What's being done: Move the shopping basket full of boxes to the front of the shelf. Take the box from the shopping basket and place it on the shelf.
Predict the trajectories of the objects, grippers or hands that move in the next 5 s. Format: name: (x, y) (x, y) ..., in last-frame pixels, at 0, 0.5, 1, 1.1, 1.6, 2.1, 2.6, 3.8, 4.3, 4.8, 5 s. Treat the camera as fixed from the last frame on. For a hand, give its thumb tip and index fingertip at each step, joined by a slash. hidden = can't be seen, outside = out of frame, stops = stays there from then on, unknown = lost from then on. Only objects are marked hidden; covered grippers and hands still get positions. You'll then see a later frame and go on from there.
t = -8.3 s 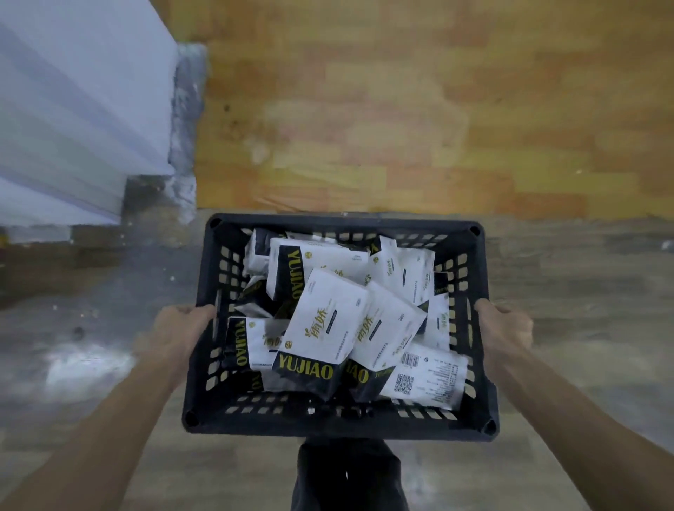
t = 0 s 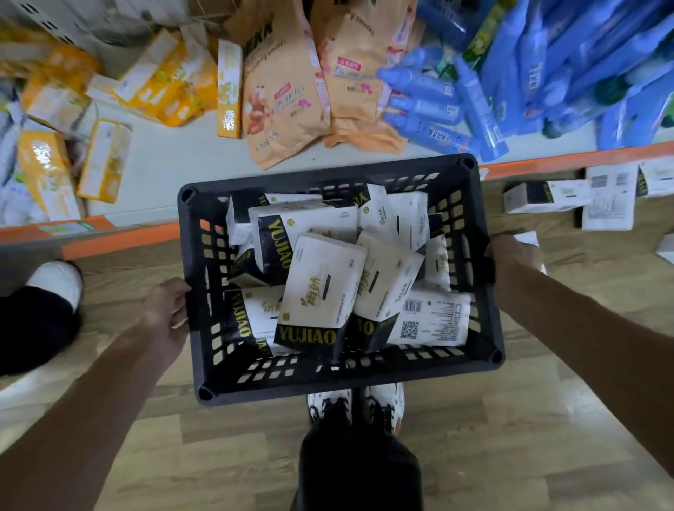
black plastic shopping basket: (339, 279) (354, 281) stops
white and black YUJIAO box: (320, 293) (320, 293) (328, 303) (327, 313) hidden hidden hidden hidden hidden hidden hidden
white and black YUJIAO box: (381, 287) (381, 287) (388, 290) (394, 292) outside hidden hidden hidden hidden hidden hidden
left hand: (194, 294)/(192, 294) (291, 299)/(278, 298) (335, 321)/(313, 311) (327, 330)/(310, 324) unknown
right hand: (488, 239)/(491, 237) (415, 239)/(431, 231) (395, 270)/(416, 257) (407, 273)/(430, 256) unknown

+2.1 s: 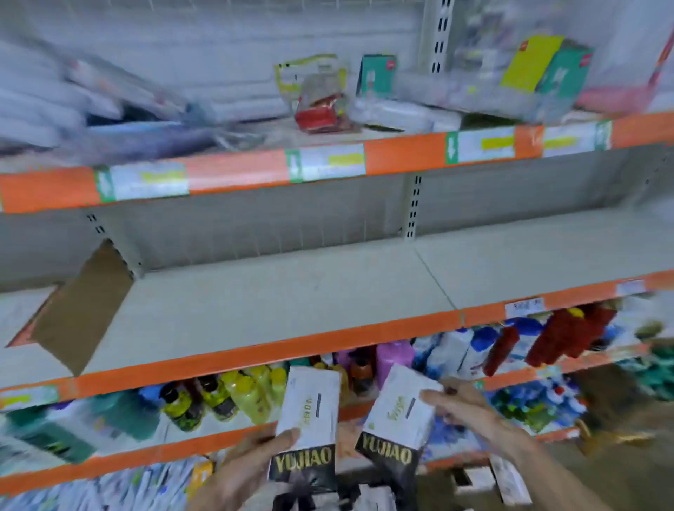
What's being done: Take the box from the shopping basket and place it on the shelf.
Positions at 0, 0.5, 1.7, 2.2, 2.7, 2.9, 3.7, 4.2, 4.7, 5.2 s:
white and black YUJIAO box: (307, 424) (326, 304) (337, 291) (346, 291) (338, 264) (331, 255) (327, 249) stops
white and black YUJIAO box: (399, 419) (437, 294) (421, 282) (411, 281) (398, 255) (387, 245) (384, 241) stops
left hand: (305, 443)/(306, 435) (325, 306)/(330, 326) (318, 315)/(333, 309) (321, 307)/(326, 287) (320, 295)/(324, 261) (316, 289)/(319, 254) (349, 323)/(368, 282) (320, 494)/(318, 469) outside outside
right hand: (420, 394)/(427, 392) (465, 276)/(471, 271) (444, 304)/(429, 274) (442, 306)/(421, 271) (423, 281)/(405, 250) (414, 264)/(395, 238) (414, 338)/(406, 314) (386, 463)/(383, 444) outside outside

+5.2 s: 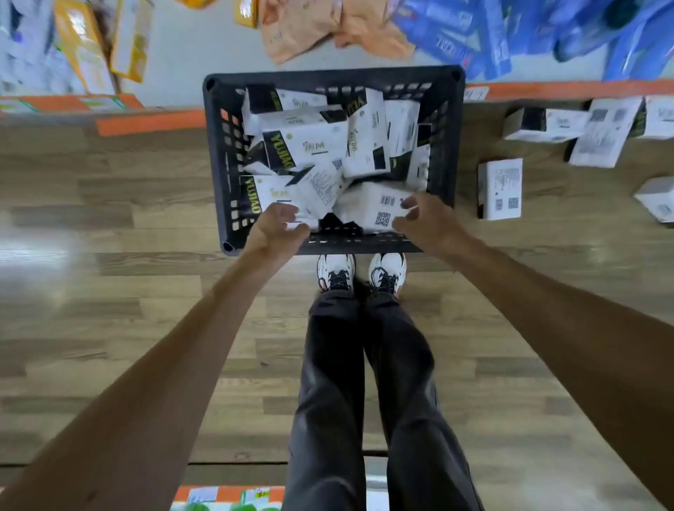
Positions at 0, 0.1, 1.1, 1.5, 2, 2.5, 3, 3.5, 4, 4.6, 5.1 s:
white and black YUJIAO box: (305, 145) (305, 145) (306, 137) (298, 108) hidden hidden hidden hidden hidden hidden hidden
white and black YUJIAO box: (365, 134) (365, 134) (372, 131) (456, 117) hidden hidden hidden hidden hidden hidden hidden
left hand: (303, 227)/(298, 211) (304, 213)/(294, 199) (299, 161)/(276, 165) (279, 136)/(242, 148) unknown
right hand: (392, 221)/(402, 206) (388, 218)/(399, 206) (375, 162)/(393, 160) (464, 142)/(491, 131) unknown

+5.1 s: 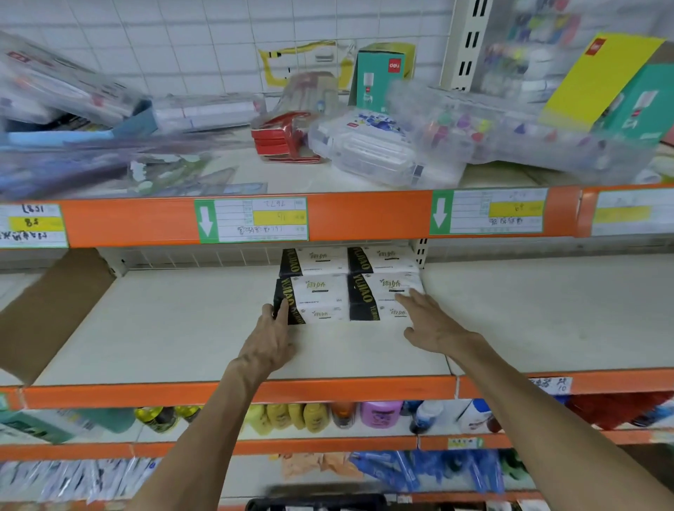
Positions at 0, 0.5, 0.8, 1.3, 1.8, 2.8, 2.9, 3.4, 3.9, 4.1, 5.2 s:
white and black YUJIAO box: outside outside outside outside outside outside outside outside outside outside (289, 356)
white and black YUJIAO box: outside outside outside outside outside outside outside outside outside outside (412, 374)
left hand: (291, 343)/(283, 300) (292, 348)/(292, 302) (289, 383)/(283, 343) outside/(259, 486) outside outside outside outside (267, 487)/(263, 499) outside (266, 378)/(248, 362)
right hand: (410, 327)/(398, 291) (414, 326)/(410, 287) (392, 368)/(393, 325) (337, 507)/(333, 467) outside outside outside outside outside outside (437, 361)/(449, 373)

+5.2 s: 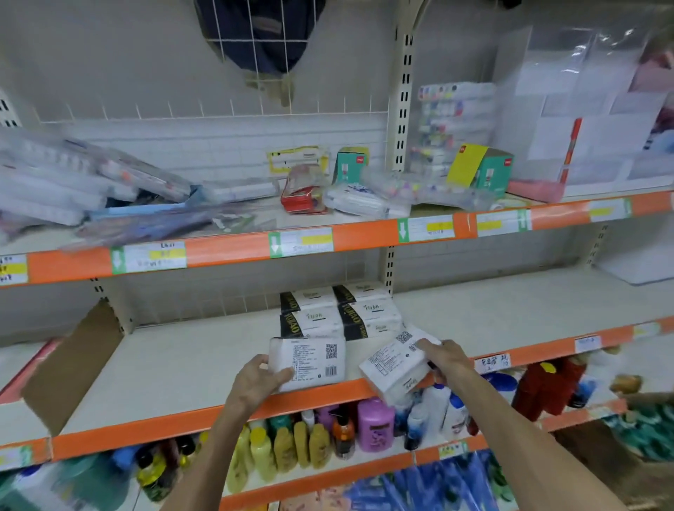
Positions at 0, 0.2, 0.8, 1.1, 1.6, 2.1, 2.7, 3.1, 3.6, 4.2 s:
white and black YUJIAO box: (400, 362) (394, 363) (395, 356) (391, 355) (395, 352) (393, 333) (405, 350) (400, 367) (409, 356) (380, 346)
left hand: (296, 374)/(276, 370) (287, 392)/(283, 365) (300, 384)/(283, 364) (293, 386)/(289, 372) (297, 386)/(303, 353) (295, 393)/(302, 355) (295, 392)/(302, 358) (295, 393)/(302, 359) (294, 392)/(301, 358) (301, 396)/(303, 358)
right hand: (416, 344)/(425, 355) (413, 346)/(418, 360) (406, 344)/(419, 359) (407, 355)/(423, 333) (380, 402)/(371, 351) (411, 308)/(427, 309) (423, 349)/(434, 351) (407, 342)/(407, 330) (406, 359)/(430, 339) (396, 353)/(392, 331)

